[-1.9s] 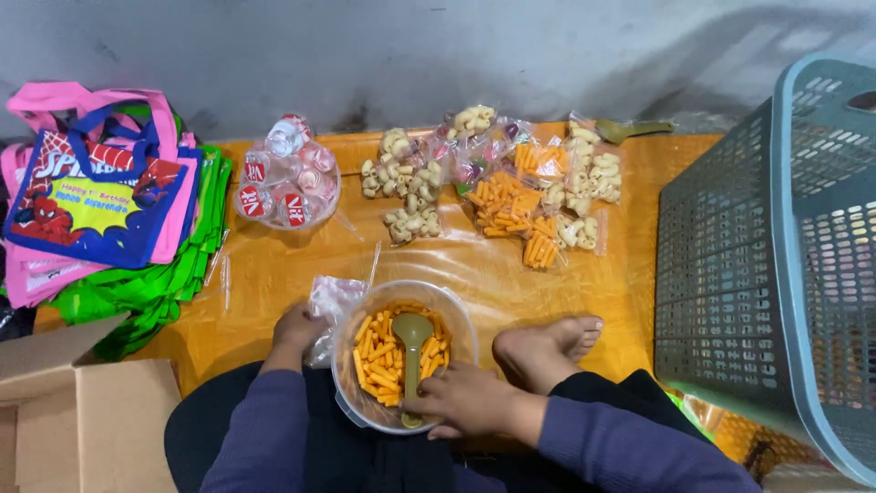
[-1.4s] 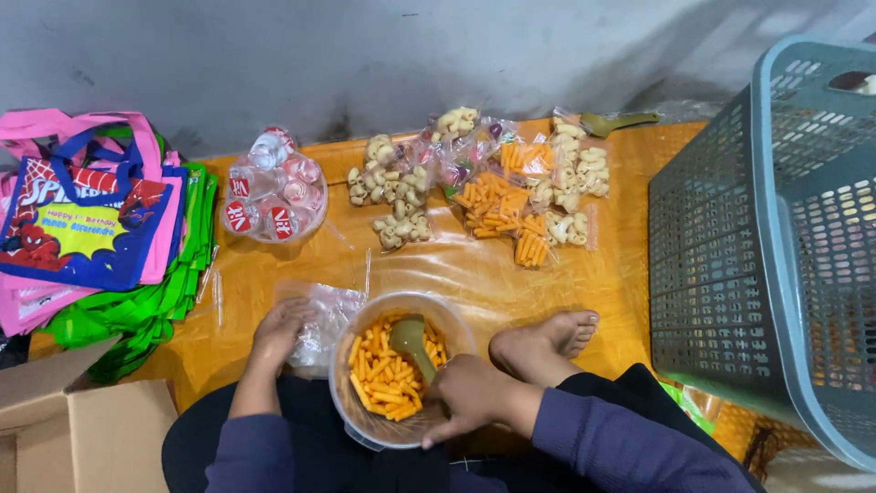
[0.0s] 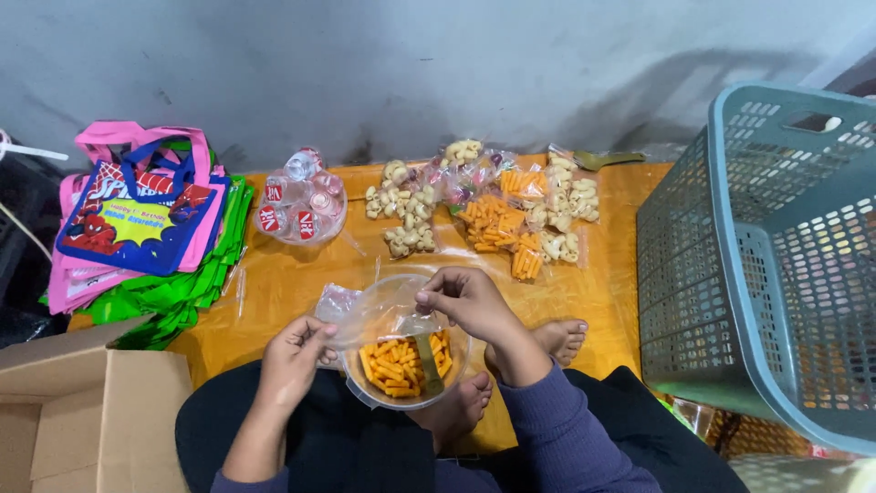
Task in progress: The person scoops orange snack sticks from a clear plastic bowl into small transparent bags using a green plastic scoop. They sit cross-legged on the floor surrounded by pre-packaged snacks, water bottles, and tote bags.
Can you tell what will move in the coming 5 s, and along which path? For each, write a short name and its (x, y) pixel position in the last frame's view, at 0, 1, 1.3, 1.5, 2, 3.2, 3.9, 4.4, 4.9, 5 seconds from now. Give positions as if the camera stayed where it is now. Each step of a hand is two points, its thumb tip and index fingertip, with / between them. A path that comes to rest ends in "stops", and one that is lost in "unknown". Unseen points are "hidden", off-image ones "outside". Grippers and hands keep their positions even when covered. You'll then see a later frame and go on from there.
green plastic scoop: (427, 359) (427, 359) (427, 359) (409, 335) (408, 323) (473, 319) (470, 296) (448, 296) (415, 340) (423, 338)
small transparent plastic bag: (372, 318) (364, 424) (313, 384) (321, 388) (320, 384) (344, 364) (384, 341) (367, 345) (355, 349) (358, 351)
left hand: (335, 328)/(332, 339) (384, 464)/(400, 392) (328, 380)/(326, 327) (319, 352)/(321, 351) (309, 362)/(348, 332) (321, 344)/(336, 330) (407, 355)/(387, 303) (377, 337)/(361, 305) (351, 336)/(345, 307) (357, 347)/(343, 308)
right hand: (416, 295)/(422, 298) (395, 474)/(377, 458) (424, 349)/(412, 336) (399, 355)/(387, 345) (412, 348)/(403, 340) (509, 271)/(497, 284) (539, 247)/(517, 262) (490, 272)/(484, 278) (420, 329)/(421, 331) (438, 317)/(439, 315)

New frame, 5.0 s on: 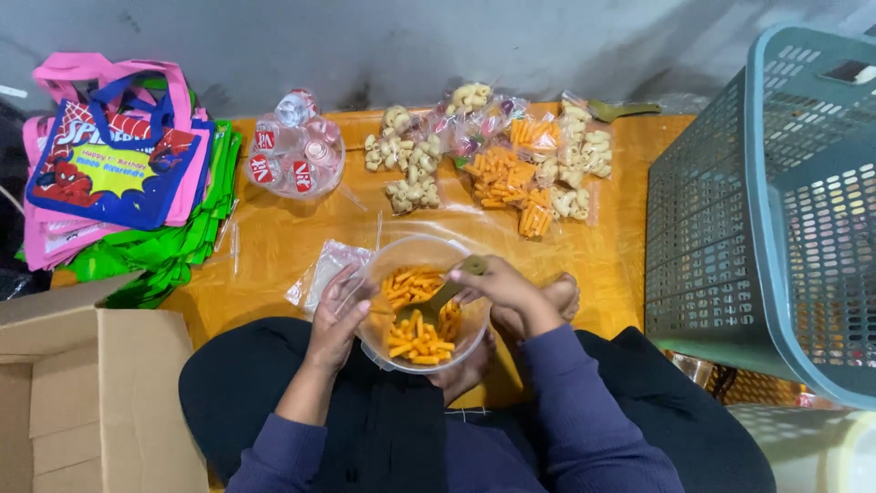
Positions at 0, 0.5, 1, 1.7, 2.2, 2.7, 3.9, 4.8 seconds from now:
green plastic scoop: (441, 296) (474, 273) (472, 275) (424, 291) (468, 288) (489, 266) (437, 309) (416, 300)
small transparent plastic bag: (367, 308) (369, 301) (393, 303) (379, 300) (380, 300) (381, 301) (379, 300) (367, 305)
left hand: (366, 304)/(348, 265) (383, 313)/(352, 262) (416, 327)/(386, 268) (395, 305)/(369, 265) (401, 315)/(371, 264) (405, 318)/(374, 265) (401, 309)/(378, 264) (390, 316)/(363, 269)
right hand: (450, 274)/(449, 272) (516, 228)/(504, 237) (502, 269)/(489, 268) (420, 309)/(421, 304) (493, 241)/(488, 253) (533, 218)/(518, 233) (443, 289)/(441, 286) (420, 320)/(417, 312)

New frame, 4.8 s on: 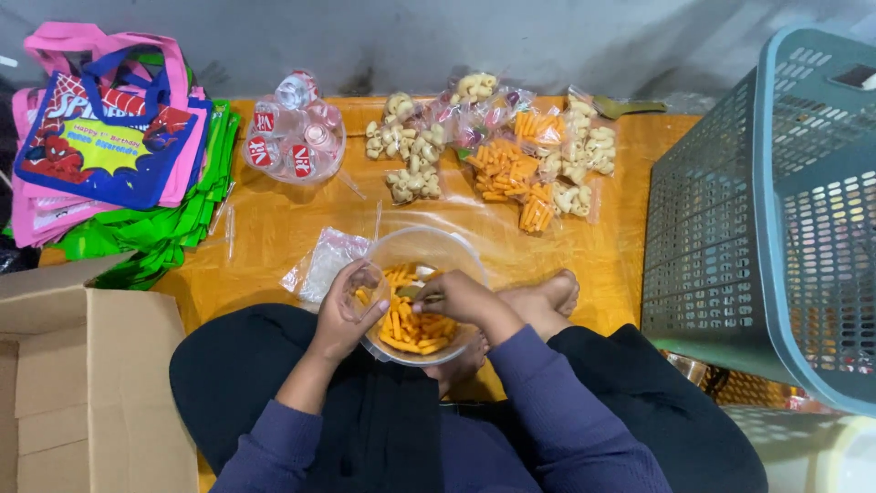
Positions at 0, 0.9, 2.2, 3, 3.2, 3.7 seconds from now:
green plastic scoop: (415, 292) (478, 260) (434, 299) (444, 280) (448, 279) (450, 307)
small transparent plastic bag: (364, 294) (390, 292) (364, 290) (371, 292) stops
left hand: (388, 307)/(362, 258) (413, 305)/(387, 264) (386, 290)/(358, 256) (392, 302)/(364, 259) stops
right hand: (417, 312)/(415, 304) (530, 222)/(520, 233) (446, 274)/(446, 272) (457, 264)/(457, 258) (446, 271)/(448, 265) (468, 270)/(469, 270)

